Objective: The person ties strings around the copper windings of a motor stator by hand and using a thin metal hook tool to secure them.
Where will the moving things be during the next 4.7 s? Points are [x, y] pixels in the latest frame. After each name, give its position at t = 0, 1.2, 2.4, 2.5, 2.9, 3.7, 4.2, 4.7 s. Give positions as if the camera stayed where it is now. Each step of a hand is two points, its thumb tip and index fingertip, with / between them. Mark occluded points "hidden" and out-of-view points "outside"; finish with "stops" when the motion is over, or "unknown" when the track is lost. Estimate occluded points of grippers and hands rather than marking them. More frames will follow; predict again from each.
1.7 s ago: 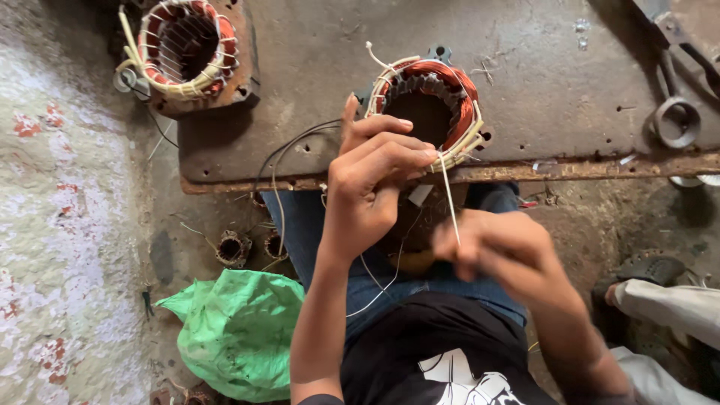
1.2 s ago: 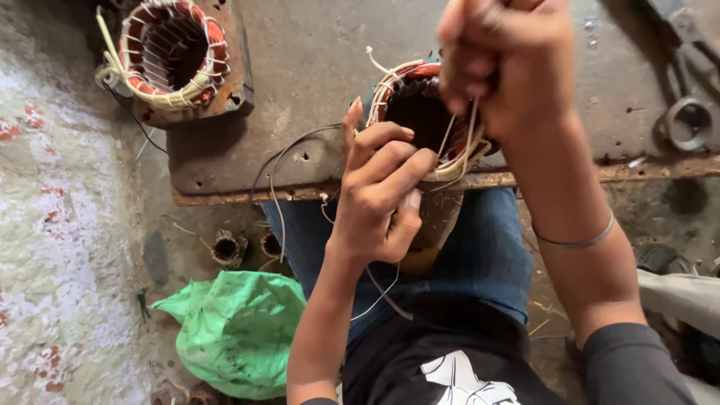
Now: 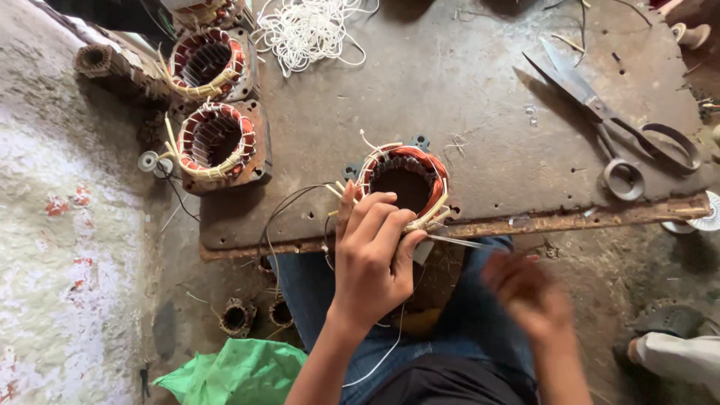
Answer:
white tying string: [459, 242] [474, 289] [443, 247] [445, 238] [480, 292] [443, 202] [415, 208] [442, 266]
thin copper wire hook tool: hidden [456, 242] [473, 278] [475, 281] hidden hidden hidden [434, 284]
left hand: [418, 226]/[412, 215] [411, 240]/[449, 208] [419, 227]/[399, 206] [420, 228]/[400, 207] [418, 230]/[403, 223] [425, 234]/[414, 217] [408, 226]/[412, 209] [417, 234]/[417, 213]
right hand: [529, 263]/[520, 261] [474, 256]/[476, 248] [546, 206]/[525, 199] [565, 300]/[541, 301] [565, 344]/[562, 343] [398, 128]/[404, 154] [438, 197]/[437, 222] [444, 311]/[454, 304]

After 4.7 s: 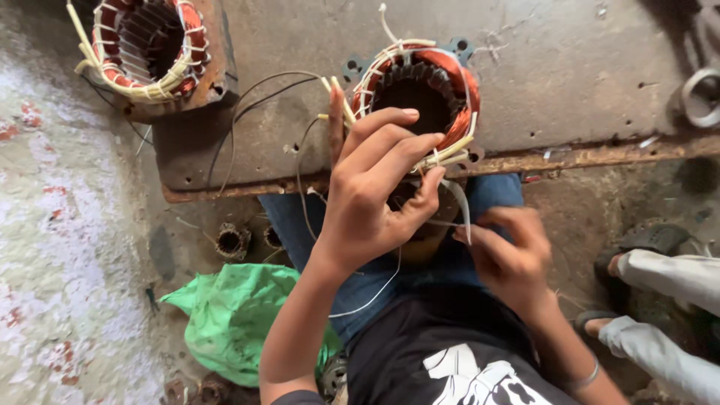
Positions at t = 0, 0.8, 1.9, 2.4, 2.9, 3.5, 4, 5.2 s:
copper-wound motor stator: [414, 106] [410, 99] [406, 101] [407, 100] [401, 86] [410, 93] [407, 83] [408, 91]
white tying string: [461, 202] [457, 213] [452, 194] [435, 194] [433, 204] [435, 195] hidden [435, 219]
thin copper wire hook tool: [450, 224] hidden [476, 210] [426, 136] [534, 31] [544, 2] hidden hidden
left hand: [438, 170]/[440, 142] [431, 168]/[435, 135] [425, 170]/[430, 133] [423, 173]/[406, 99] [423, 157]/[392, 99] [429, 159]/[399, 118] [424, 156]/[398, 125] [407, 160]/[421, 144]
right hand: [460, 255]/[471, 247] [598, 236]/[590, 234] [483, 241]/[524, 259] [459, 160]/[483, 188] [694, 155]/[639, 118] outside/[471, 24] unknown

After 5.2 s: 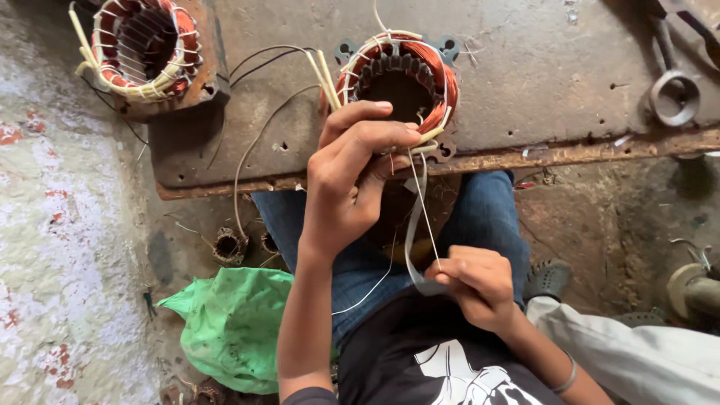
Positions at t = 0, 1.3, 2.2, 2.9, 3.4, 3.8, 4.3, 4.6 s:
copper-wound motor stator: [397, 92] [391, 83] [394, 86] [404, 74] [396, 85] [396, 98] stops
white tying string: [425, 214] [444, 229] [394, 80] [339, 218] [446, 204] [407, 163] stops
thin copper wire hook tool: hidden hidden hidden hidden hidden [322, 168] [338, 222] [349, 306]
left hand: [396, 154]/[407, 138] [398, 131]/[405, 126] [404, 132]/[406, 115] [402, 136]/[382, 106] [410, 152]/[394, 135] [293, 193]/[289, 177] [331, 272]/[332, 269] [301, 296]/[299, 293]
right hand: [436, 278]/[437, 275] [456, 327]/[454, 297] outside/[365, 29] [472, 211]/[440, 207] [468, 237]/[463, 235] [451, 241]/[454, 215] [372, 261]/[349, 245] [369, 308]/[361, 298]

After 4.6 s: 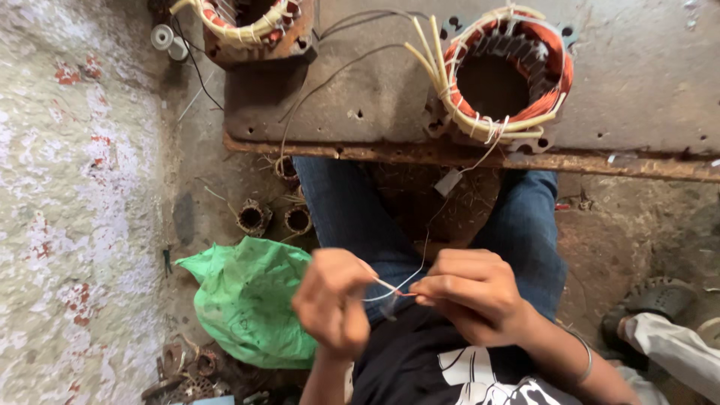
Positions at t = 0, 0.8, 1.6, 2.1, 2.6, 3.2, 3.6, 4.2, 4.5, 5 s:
white tying string: [484, 158] [484, 158] [484, 158] [484, 158] [484, 158] [484, 158] [484, 158] [538, 224] [505, 225] [523, 212]
thin copper wire hook tool: [403, 295] hidden [490, 272] [501, 266] [489, 254] [476, 251] [437, 264] [435, 266] [483, 231] [488, 246]
left hand: [352, 276]/[355, 271] [399, 221]/[403, 223] [485, 280]/[463, 259] [478, 273]/[486, 257] [482, 259]/[478, 247] [474, 257]/[471, 245] [434, 238]/[443, 230] [434, 237]/[452, 221] [464, 229]/[474, 212] [470, 249]/[489, 230]
right hand: [423, 301]/[419, 288] [456, 298]/[461, 295] [509, 275]/[503, 266] [509, 269]/[509, 266] [494, 254]/[493, 256] [489, 259]/[492, 255] [496, 197]/[469, 185] [657, 270]/[643, 263] [489, 285]/[486, 285] [491, 242]/[507, 234]

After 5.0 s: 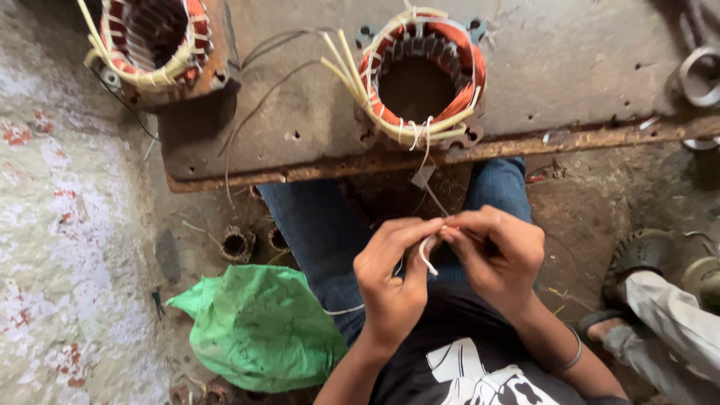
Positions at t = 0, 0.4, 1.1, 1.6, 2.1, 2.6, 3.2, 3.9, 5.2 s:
white tying string: [436, 205] [442, 206] [414, 233] [470, 224] [438, 239] [429, 213] [422, 205] [422, 194] [482, 86]
thin copper wire hook tool: [439, 233] [433, 246] [429, 245] [482, 239] [467, 233] [447, 247] [442, 249] [447, 255] hidden
left hand: [424, 239]/[435, 218] [431, 239]/[433, 233] [418, 233]/[414, 231] [445, 252]/[455, 242] [422, 254]/[421, 231] [432, 246]/[433, 256] [432, 255]/[433, 257] [438, 258]/[439, 260] [418, 163]/[429, 112]
right hand: [447, 226]/[460, 215] [443, 237]/[447, 231] [464, 258]/[448, 266] [546, 212]/[528, 217] [528, 221]/[516, 230] [470, 245]/[471, 232] [474, 242]/[467, 231] [451, 269]/[454, 250] outside

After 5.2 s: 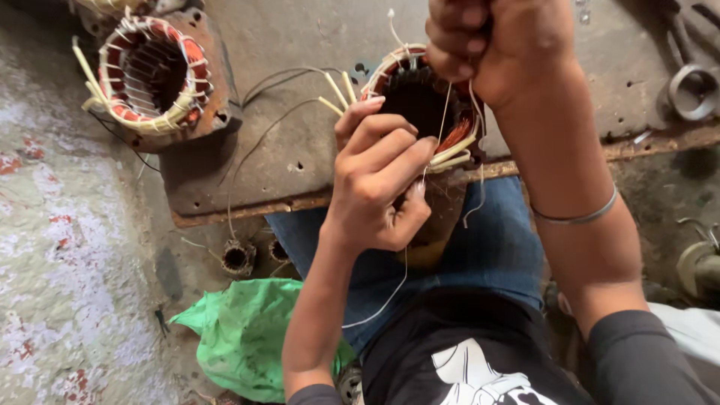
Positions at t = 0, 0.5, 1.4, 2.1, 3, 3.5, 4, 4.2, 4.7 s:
white tying string: [479, 129] [452, 184] [519, 216] [439, 198] [519, 201] [464, 187] [464, 223] [452, 201] [449, 209]
thin copper wire hook tool: hidden hidden hidden [459, 192] [492, 216] [512, 230] hidden hidden hidden
left hand: [420, 195]/[429, 146] [439, 170]/[435, 153] [437, 182]/[463, 155] [431, 178]/[434, 140] [438, 168]/[413, 110] [437, 166]/[409, 120] [427, 172]/[406, 143] [422, 173]/[407, 137] [430, 182]/[436, 176]
right hand: outside/[470, 13] [476, 251]/[462, 250] [641, 238]/[641, 246] [475, 195]/[482, 193] [518, 98]/[523, 85] [641, 215]/[602, 211] [525, 214]/[518, 200] [481, 240]/[458, 237] [453, 270]/[448, 261]

